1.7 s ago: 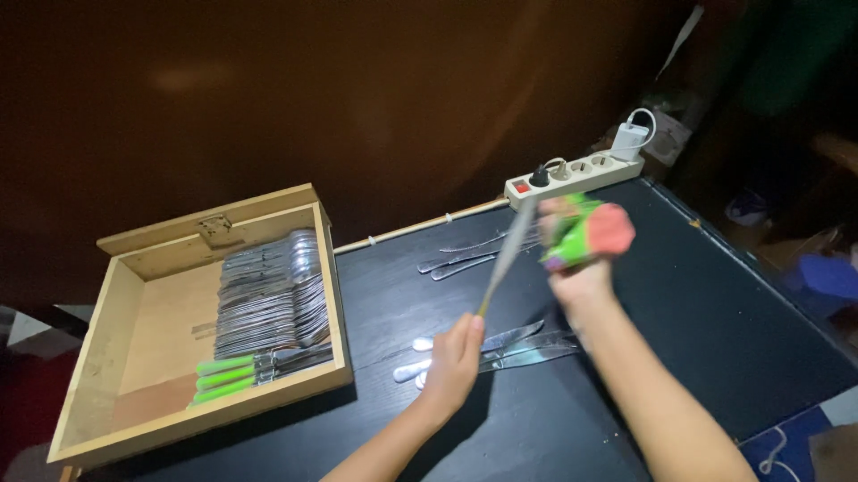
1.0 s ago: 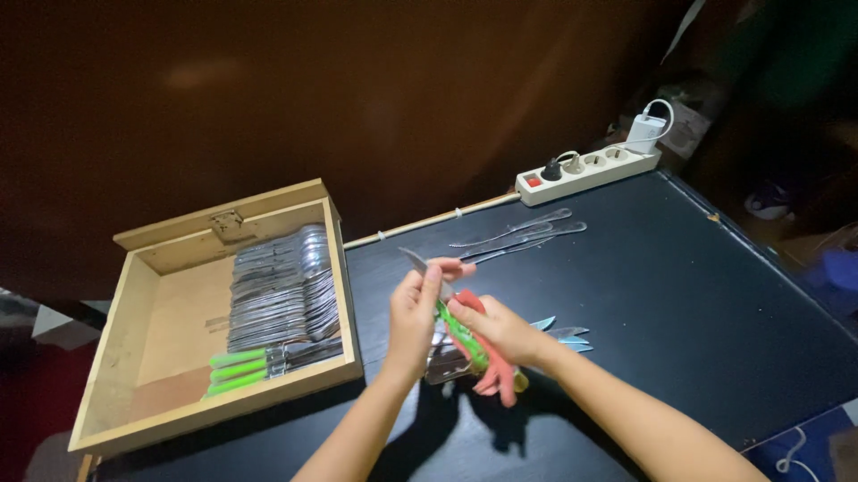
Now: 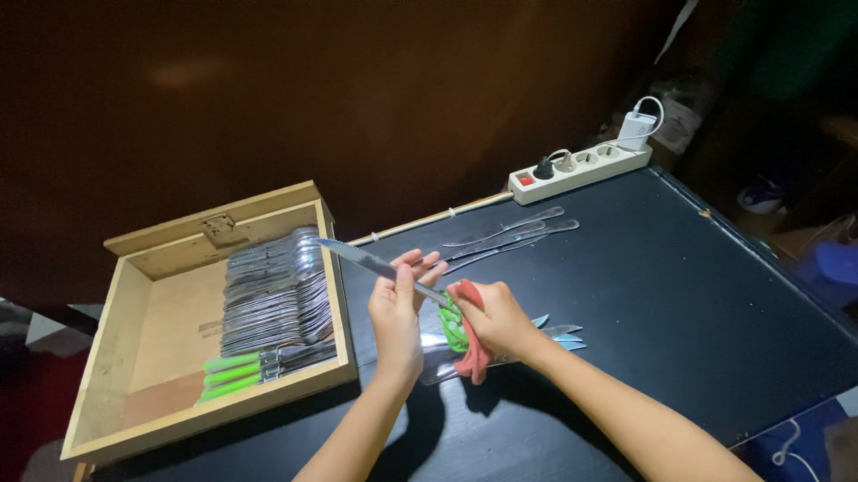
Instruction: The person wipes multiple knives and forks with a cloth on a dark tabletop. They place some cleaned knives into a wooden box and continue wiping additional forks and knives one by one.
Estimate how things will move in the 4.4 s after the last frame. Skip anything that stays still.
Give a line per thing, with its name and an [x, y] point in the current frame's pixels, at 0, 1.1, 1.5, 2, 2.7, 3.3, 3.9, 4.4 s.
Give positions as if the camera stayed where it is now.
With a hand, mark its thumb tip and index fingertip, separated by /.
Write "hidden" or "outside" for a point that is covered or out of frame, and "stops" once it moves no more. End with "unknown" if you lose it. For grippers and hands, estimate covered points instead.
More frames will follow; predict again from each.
red and green cloth: [464, 329] [529, 269] [524, 249] [490, 286] [503, 256] [473, 284] stops
steel table knife: [402, 277] [482, 338] hidden hidden hidden hidden hidden hidden
steel table knife: [523, 237] [526, 255] [513, 228] [468, 273] [497, 289] [479, 282] stops
left hand: [401, 268]/[415, 253] [488, 338]/[489, 314] [500, 340]/[491, 319] [474, 326]/[487, 312] [484, 330]/[493, 343] [475, 337]/[483, 327] [478, 339]/[484, 324] [477, 335]/[486, 338]
right hand: [450, 296]/[458, 312] [537, 263]/[523, 250] [531, 249]/[519, 226] [493, 257]/[480, 251] [505, 240]/[490, 242] [480, 259]/[471, 265] [481, 262]/[470, 274] [496, 250]/[477, 265]

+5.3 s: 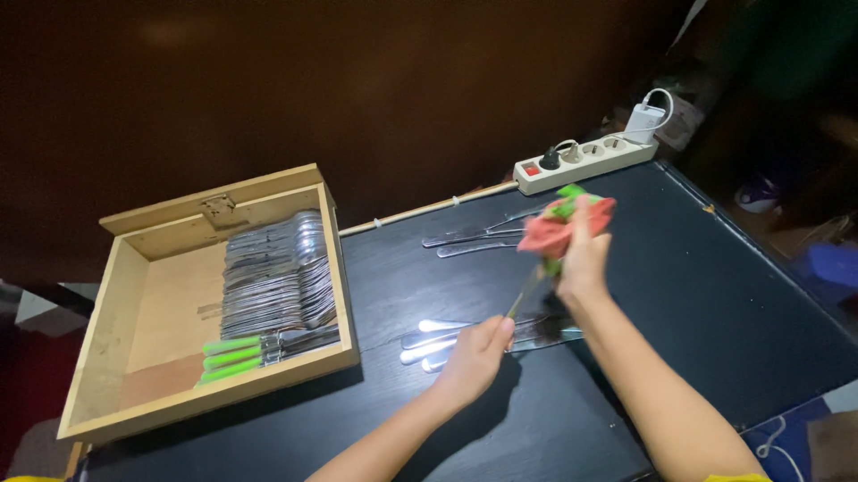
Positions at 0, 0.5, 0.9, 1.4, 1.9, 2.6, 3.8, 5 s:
red and green cloth: [563, 225] [473, 280] [464, 329] [508, 336] [487, 335] [563, 296] [522, 247] [503, 254]
steel table knife: [528, 288] [474, 294] [466, 309] [462, 294] [451, 294] [500, 287] [495, 313] hidden
steel table knife: [505, 231] [505, 231] [505, 231] [505, 231] [505, 231] [505, 231] [496, 247] [505, 265]
left hand: [505, 322]/[505, 350] [480, 332]/[477, 303] [439, 258]/[436, 229] [425, 254]/[447, 249] [398, 252]/[415, 245] [438, 277]/[409, 250] [490, 327]/[487, 298] [485, 313]/[486, 336]
right hand: [581, 201]/[559, 219] [475, 267]/[466, 252] [447, 284]/[450, 317] [462, 300]/[484, 324] [453, 311]/[472, 336] [532, 284]/[539, 293] [534, 252]/[522, 237] [499, 223]/[509, 244]

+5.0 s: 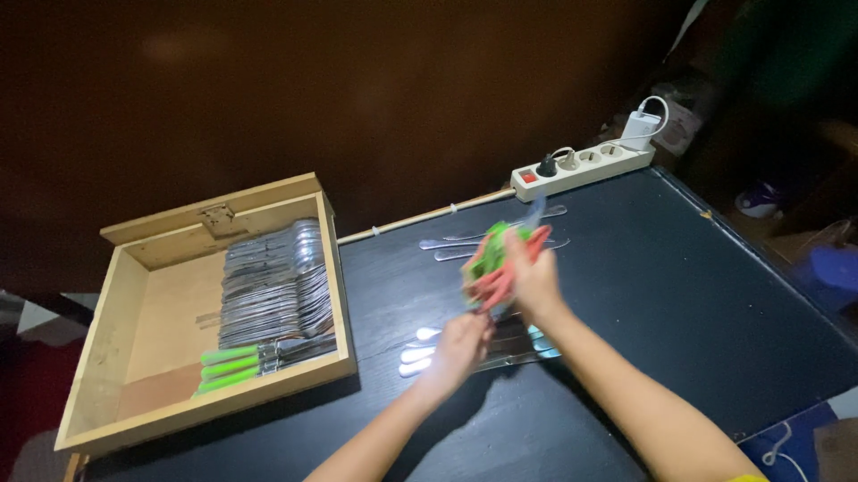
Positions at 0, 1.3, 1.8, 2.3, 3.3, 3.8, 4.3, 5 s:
red and green cloth: [501, 262] [506, 276] [528, 259] [551, 245] [570, 234] [488, 279] [506, 326] [516, 272]
steel table knife: [503, 274] [511, 288] [513, 294] [521, 300] [528, 298] [498, 256] [423, 278] [403, 293]
left hand: [485, 321]/[486, 345] [491, 330]/[487, 356] [494, 333]/[492, 355] [499, 337]/[493, 362] [501, 333]/[496, 361] [475, 324]/[484, 299] [389, 252]/[419, 247] [367, 258]/[379, 253]
right hand: [497, 232]/[508, 252] [516, 239]/[502, 259] [542, 225]/[519, 246] [576, 206]/[542, 238] [599, 200]/[566, 215] [470, 273]/[471, 256] [471, 297]/[486, 319] [513, 276]/[510, 266]

